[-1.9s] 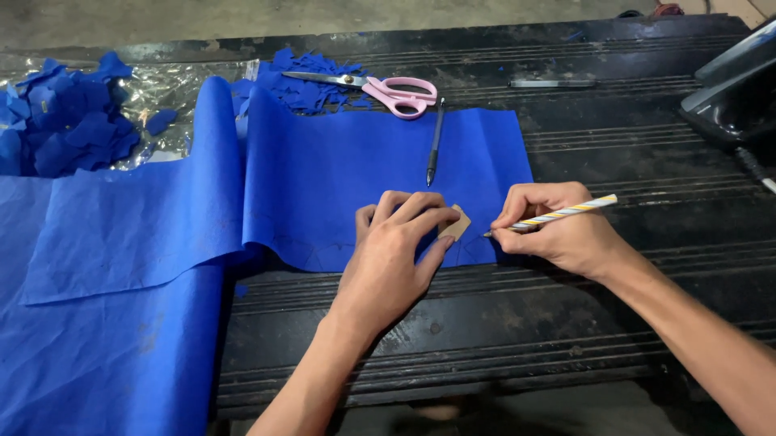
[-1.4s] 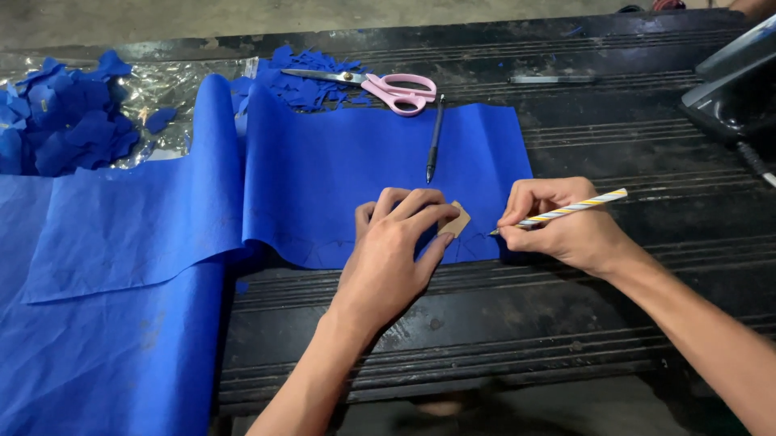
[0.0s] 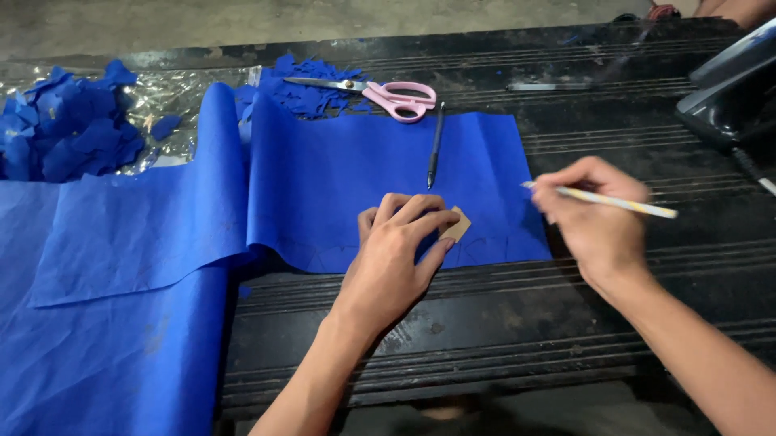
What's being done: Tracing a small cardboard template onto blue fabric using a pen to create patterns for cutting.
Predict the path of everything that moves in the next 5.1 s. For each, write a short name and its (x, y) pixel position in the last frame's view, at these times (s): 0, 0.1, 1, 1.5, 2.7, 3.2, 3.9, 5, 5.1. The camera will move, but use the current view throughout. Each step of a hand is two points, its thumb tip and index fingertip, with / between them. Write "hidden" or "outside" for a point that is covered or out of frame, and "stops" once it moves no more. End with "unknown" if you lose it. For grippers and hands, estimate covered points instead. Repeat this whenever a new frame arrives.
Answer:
yellow and white striped pen: (600, 199) (619, 205) (562, 259) (556, 262) (566, 259) (568, 260) (568, 260) (592, 246) (586, 246)
right hand: (535, 186)/(546, 184) (554, 191)/(562, 185) (502, 238)/(510, 242) (503, 236)/(510, 246) (517, 233)/(520, 238) (517, 233)/(524, 239) (519, 233)/(522, 238) (531, 228)/(532, 223) (526, 232)/(527, 229)

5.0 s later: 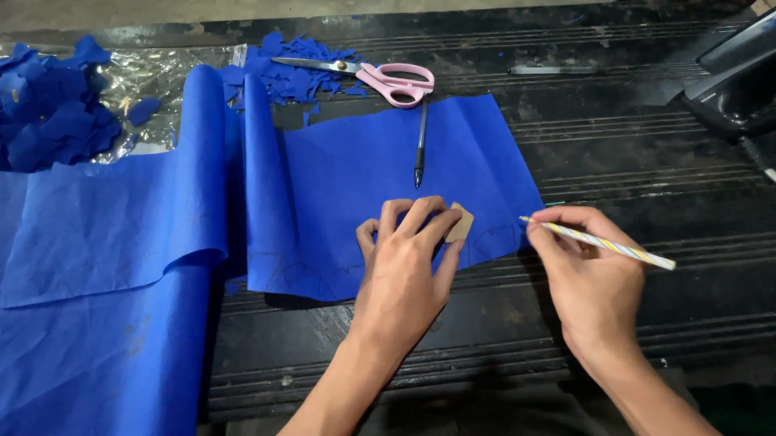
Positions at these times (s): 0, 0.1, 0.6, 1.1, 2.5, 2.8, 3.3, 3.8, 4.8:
yellow and white striped pen: (598, 242) (592, 242) (581, 240) (581, 244) (591, 246) (577, 248) (571, 248) (557, 251) (590, 255)
right hand: (534, 222)/(535, 217) (528, 226)/(530, 223) (519, 228)/(521, 228) (523, 226)/(527, 234) (538, 227)/(538, 234) (520, 228)/(522, 233) (516, 227)/(517, 231) (504, 233)/(507, 238) (535, 226)/(538, 231)

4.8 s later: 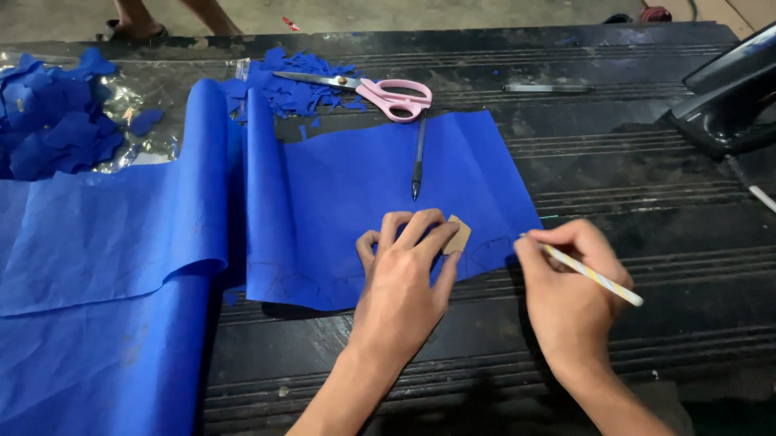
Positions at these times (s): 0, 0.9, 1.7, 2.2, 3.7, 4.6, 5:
yellow and white striped pen: (583, 269) (551, 250) (625, 227) (609, 243) (599, 245) stops
small cardboard template: (457, 235) (421, 237) (528, 258) (524, 252) stops
blue fabric sheet: (386, 207) (373, 191) (385, 197) stops
left hand: (453, 254)/(459, 231) (411, 250)/(422, 232) (518, 269)/(534, 230) (520, 266)/(529, 225) (522, 259)/(531, 254) (521, 260)/(530, 252) (489, 225)/(509, 216)
right hand: (530, 239)/(533, 245) (494, 252)/(494, 231) (578, 212)/(565, 204) (544, 249)/(543, 231) (533, 251)/(535, 234) stops

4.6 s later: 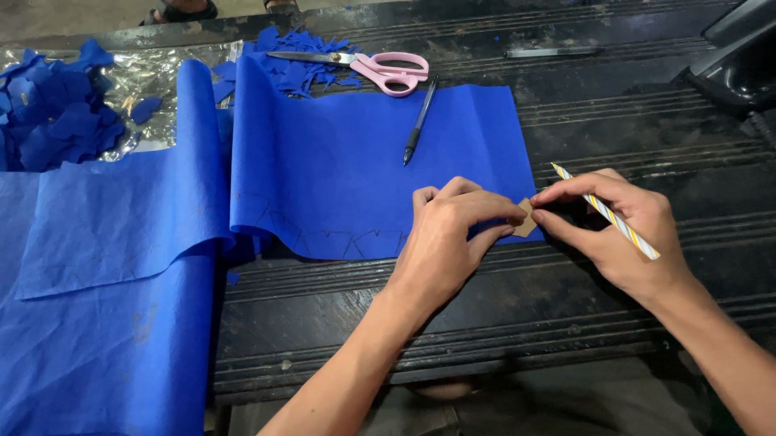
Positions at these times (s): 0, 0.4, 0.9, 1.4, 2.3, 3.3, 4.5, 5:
yellow and white striped pen: (605, 211) (603, 211) (604, 208) (644, 225) (587, 245) (588, 249) (604, 252) (603, 252)
left hand: (517, 229)/(527, 220) (483, 194)/(503, 184) (517, 225)/(522, 220) (514, 231)/(528, 218) (516, 228)/(531, 213) (519, 227)/(532, 214) stops
right hand: (535, 215)/(539, 200) (535, 217)/(539, 201) (536, 214)/(541, 195) (650, 185)/(604, 201) (522, 245)/(532, 245) (522, 244)/(537, 250) (532, 245)/(558, 256) (533, 242)/(563, 257)

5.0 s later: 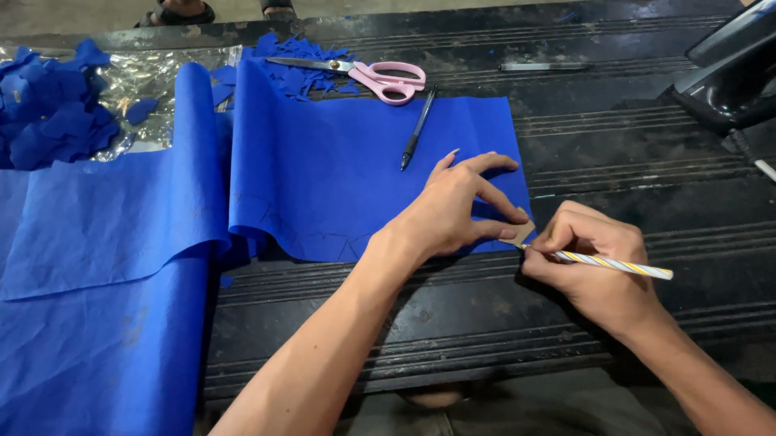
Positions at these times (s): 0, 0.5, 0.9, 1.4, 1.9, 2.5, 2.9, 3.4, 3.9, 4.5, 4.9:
yellow and white striped pen: (594, 260) (587, 259) (594, 261) (610, 240) (600, 227) (608, 225) (607, 229) (602, 232) (622, 222) (610, 224) (606, 227)
right hand: (526, 250)/(556, 265) (517, 252)/(545, 264) (525, 249)/(552, 263) (541, 249)/(549, 242) (538, 249)/(538, 241) (540, 235)/(549, 235) (540, 240)/(546, 238) (537, 242)/(544, 242) (558, 227)/(557, 229) (540, 234)/(549, 231) (538, 234)/(544, 232)

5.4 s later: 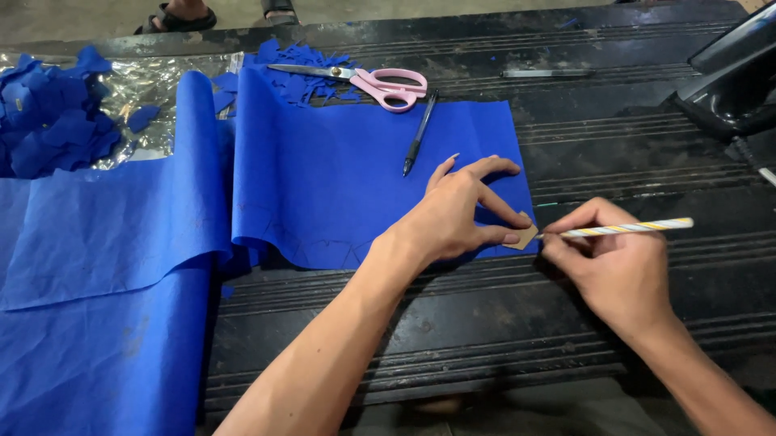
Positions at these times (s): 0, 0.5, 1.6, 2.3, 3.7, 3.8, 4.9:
yellow and white striped pen: (614, 229) (615, 231) (608, 246) (608, 247) (606, 246) (606, 246) (627, 231)
right hand: (545, 237)/(551, 235) (546, 240)/(554, 239) (540, 250)/(548, 249) (536, 253)/(549, 251) (537, 253)/(547, 251) (536, 251)/(547, 250) (559, 224)/(567, 232)

